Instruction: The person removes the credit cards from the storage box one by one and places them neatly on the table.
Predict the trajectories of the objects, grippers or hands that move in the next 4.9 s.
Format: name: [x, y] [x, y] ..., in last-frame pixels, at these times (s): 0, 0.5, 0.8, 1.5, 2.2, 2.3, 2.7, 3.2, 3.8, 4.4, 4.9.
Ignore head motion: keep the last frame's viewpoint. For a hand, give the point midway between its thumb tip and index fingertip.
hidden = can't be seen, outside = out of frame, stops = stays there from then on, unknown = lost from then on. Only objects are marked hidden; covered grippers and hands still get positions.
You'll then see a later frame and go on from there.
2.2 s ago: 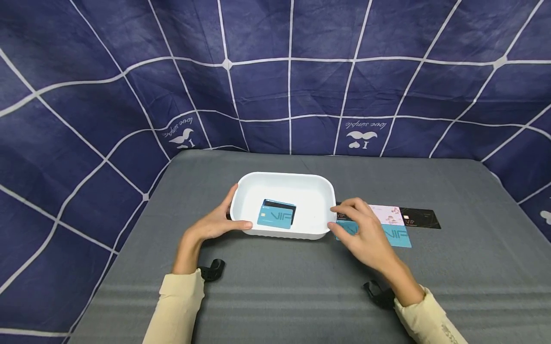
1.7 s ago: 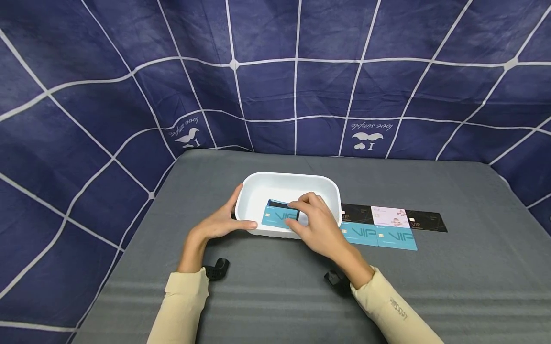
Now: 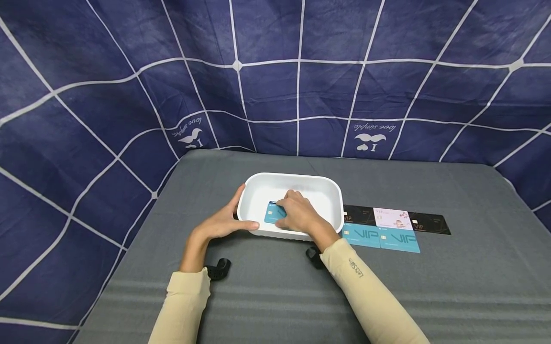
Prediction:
teal VIP card: [279, 214] [278, 212] [278, 211] [277, 206] [291, 209] [297, 209] [325, 212] [382, 230] [421, 244] [439, 249] [440, 247]
right hand: [272, 216] [272, 213] [271, 212] [270, 207] [285, 212] [292, 213] [319, 216] [375, 233] [413, 249] [432, 254] [435, 253]

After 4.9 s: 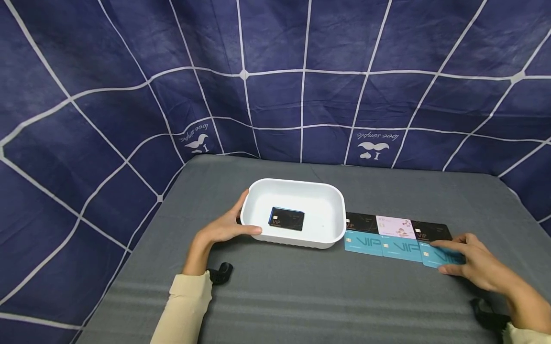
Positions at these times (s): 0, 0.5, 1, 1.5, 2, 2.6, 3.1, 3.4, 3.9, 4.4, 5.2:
right hand: [437, 262] [436, 256] [442, 254] [441, 251] [443, 252] [444, 251] [443, 249] [444, 246] [407, 233] [333, 222] [279, 214]

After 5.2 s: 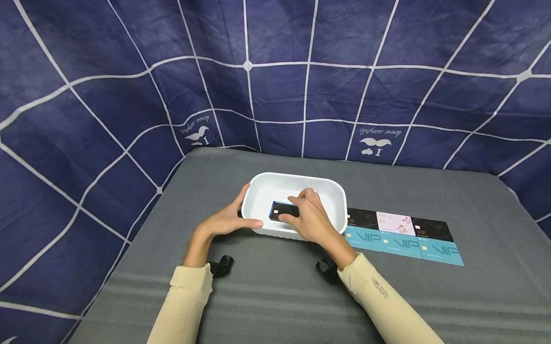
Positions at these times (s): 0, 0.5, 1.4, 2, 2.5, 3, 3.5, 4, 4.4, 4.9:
black VIP card: [286, 212] [286, 212] [284, 212] [281, 206] [280, 207] [283, 211] [310, 222] [336, 239] [356, 246] [366, 250]
right hand: [280, 209] [279, 211] [281, 215] [276, 210] [274, 209] [277, 213] [304, 226] [330, 243] [352, 250] [361, 256]

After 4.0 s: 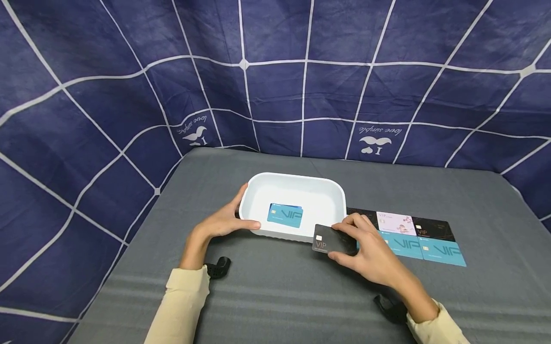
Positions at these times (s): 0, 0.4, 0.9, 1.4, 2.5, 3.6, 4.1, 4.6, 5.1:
black VIP card: [334, 241] [355, 247] [365, 252] [363, 260] [365, 260] stops
right hand: [329, 244] [351, 252] [360, 257] [357, 267] [361, 265] [360, 264] [353, 257] [329, 246] [285, 215]

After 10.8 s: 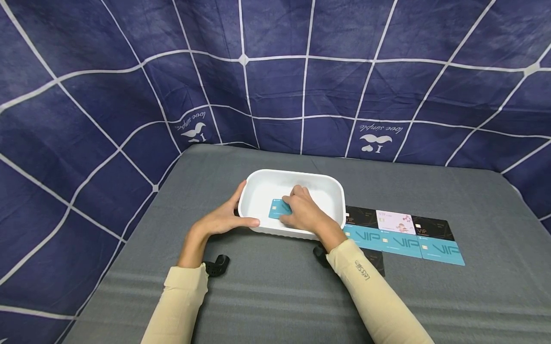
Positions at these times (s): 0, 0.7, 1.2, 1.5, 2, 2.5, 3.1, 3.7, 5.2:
teal VIP card: [282, 209] [281, 208] [280, 207] [281, 206] [297, 212] [317, 222] [350, 240] [389, 261] [405, 266]
right hand: [277, 211] [276, 210] [273, 209] [274, 209] [289, 215] [310, 226] [344, 243] [382, 264] [399, 272]

